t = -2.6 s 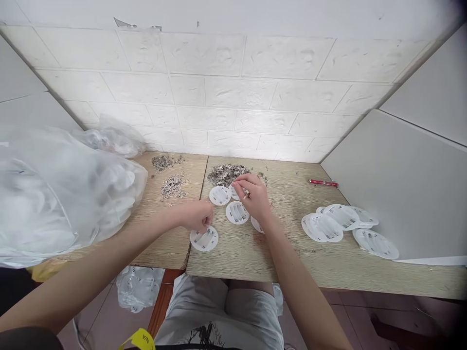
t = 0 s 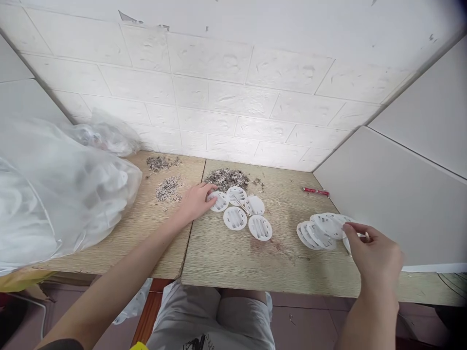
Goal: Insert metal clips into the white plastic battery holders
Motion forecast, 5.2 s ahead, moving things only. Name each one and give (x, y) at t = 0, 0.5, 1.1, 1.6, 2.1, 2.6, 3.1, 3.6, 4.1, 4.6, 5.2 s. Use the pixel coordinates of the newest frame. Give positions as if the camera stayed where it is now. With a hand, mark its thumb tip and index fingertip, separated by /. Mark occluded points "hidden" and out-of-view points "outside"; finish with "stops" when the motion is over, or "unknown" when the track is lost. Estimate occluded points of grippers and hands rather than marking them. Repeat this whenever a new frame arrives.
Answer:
round white plastic battery holder: (218, 201) (217, 192) (218, 187) (223, 191) (225, 199) (227, 201) (227, 202) (224, 206) (223, 206) (221, 207) (229, 188)
thin wooden stick: (362, 235) (258, 186) (254, 187) (256, 187) (245, 193) (240, 199) (238, 199) (237, 199) (236, 198) (238, 198) (244, 193)
left hand: (217, 197)/(217, 190) (213, 186)/(214, 178) (216, 184)/(211, 176) (220, 187)/(219, 183) (224, 191)/(225, 189) (226, 192)/(227, 191) (226, 191)/(227, 190) (229, 195)/(228, 196) (228, 196)/(227, 195) (225, 199)/(226, 198) (227, 189)/(232, 182)
right hand: (346, 227)/(345, 229) (254, 185)/(247, 184) (252, 187)/(246, 184) (250, 184)/(244, 179) (236, 187)/(227, 187) (232, 191)/(223, 191) (231, 191)/(228, 192) (227, 194)/(225, 196) (228, 195)/(225, 194) (227, 195)/(225, 197) (248, 175)/(235, 184)

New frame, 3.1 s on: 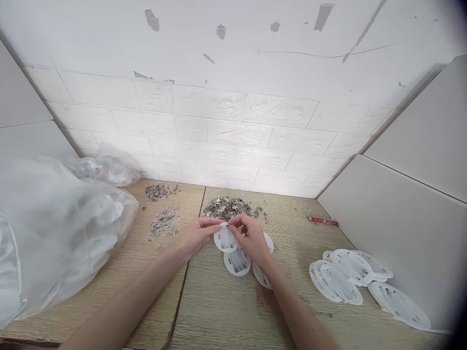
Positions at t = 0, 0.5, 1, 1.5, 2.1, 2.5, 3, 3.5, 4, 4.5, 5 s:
round white plastic battery holder: (226, 237) (223, 243) (222, 242) (221, 243) (228, 223) (226, 225) (221, 218) (220, 221) stops
thin wooden stick: (239, 234) (237, 234) (237, 233) (239, 233) (244, 228) (249, 224) (247, 219) (230, 224) (235, 229) stops
left hand: (226, 225)/(226, 223) (229, 229)/(228, 230) (228, 231)/(227, 229) (224, 233)/(226, 231) (226, 224)/(231, 215) (222, 221)/(229, 217) (218, 213)/(226, 215) (219, 215)/(225, 223) (220, 216)/(227, 221) stops
right hand: (231, 225)/(228, 226) (227, 228)/(224, 231) (228, 229)/(225, 228) (227, 230)/(224, 231) (248, 208)/(235, 217) (255, 208)/(244, 222) (246, 213)/(238, 212) (232, 223)/(226, 225) (230, 227)/(225, 228) stops

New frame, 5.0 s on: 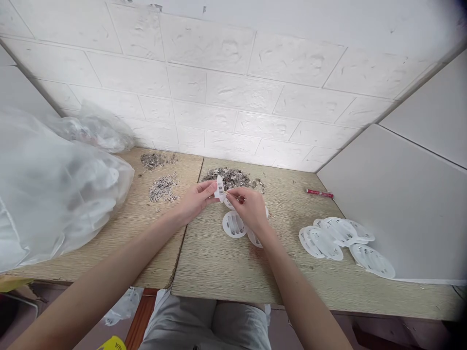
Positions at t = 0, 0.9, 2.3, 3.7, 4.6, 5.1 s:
round white plastic battery holder: (220, 189) (222, 191) (222, 191) (205, 188) (218, 197) (217, 204)
left hand: (218, 183)/(225, 185) (222, 190)/(223, 184) (223, 191)/(226, 185) (214, 182)/(212, 180) (217, 197)/(216, 200) (218, 200)/(221, 198)

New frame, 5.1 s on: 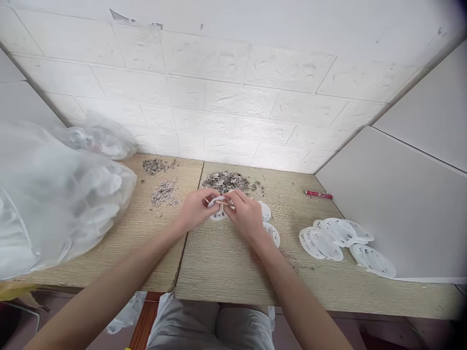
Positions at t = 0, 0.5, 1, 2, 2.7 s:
round white plastic battery holder: (218, 207) (214, 233) (212, 244) (214, 198) (212, 194)
thin wooden stick: (227, 204) (220, 217) (216, 225) (236, 187) (265, 184)
left hand: (219, 203)/(221, 201) (212, 223)/(209, 226) (211, 237)/(205, 235) (211, 180)/(216, 193) (211, 180)/(215, 188)
right hand: (226, 200)/(224, 200) (220, 224)/(228, 228) (225, 238)/(230, 239) (220, 189)/(219, 193) (262, 187)/(259, 190)

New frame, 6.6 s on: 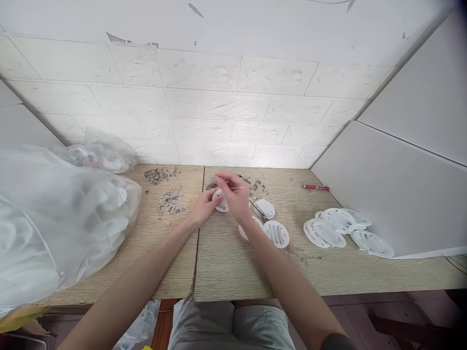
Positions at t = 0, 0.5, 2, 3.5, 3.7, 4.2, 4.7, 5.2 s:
thin wooden stick: (221, 184) hidden (231, 195) (231, 189) (231, 189) (231, 189) (232, 187) (235, 185)
right hand: (217, 179)/(213, 176) (229, 182)/(225, 182) (229, 188)/(228, 195) (230, 188)/(233, 195) (230, 188)/(233, 195) (230, 189)/(232, 194) (232, 184)/(235, 196) (233, 186)/(233, 196)

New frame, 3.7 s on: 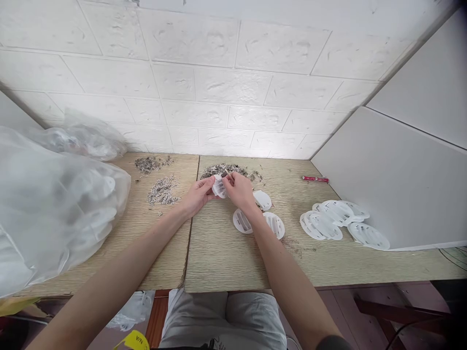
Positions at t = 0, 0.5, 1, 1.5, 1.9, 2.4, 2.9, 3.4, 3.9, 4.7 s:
round white plastic battery holder: (220, 187) (219, 187) (220, 186) (220, 187) (219, 187) (215, 183) (209, 187) stops
thin wooden stick: (225, 179) (225, 179) (227, 177) (229, 175) (248, 176) (249, 187) (237, 188) (228, 190) stops
left hand: (215, 176)/(224, 182) (215, 176)/(224, 183) (214, 176)/(225, 183) (214, 175)/(223, 184) (214, 175)/(224, 183) (207, 171)/(219, 177) stops
right hand: (224, 178)/(227, 185) (224, 179)/(227, 185) (226, 174)/(230, 186) (228, 175)/(227, 187) (244, 179)/(248, 190) (243, 188)/(248, 195) (229, 187)/(231, 194) stops

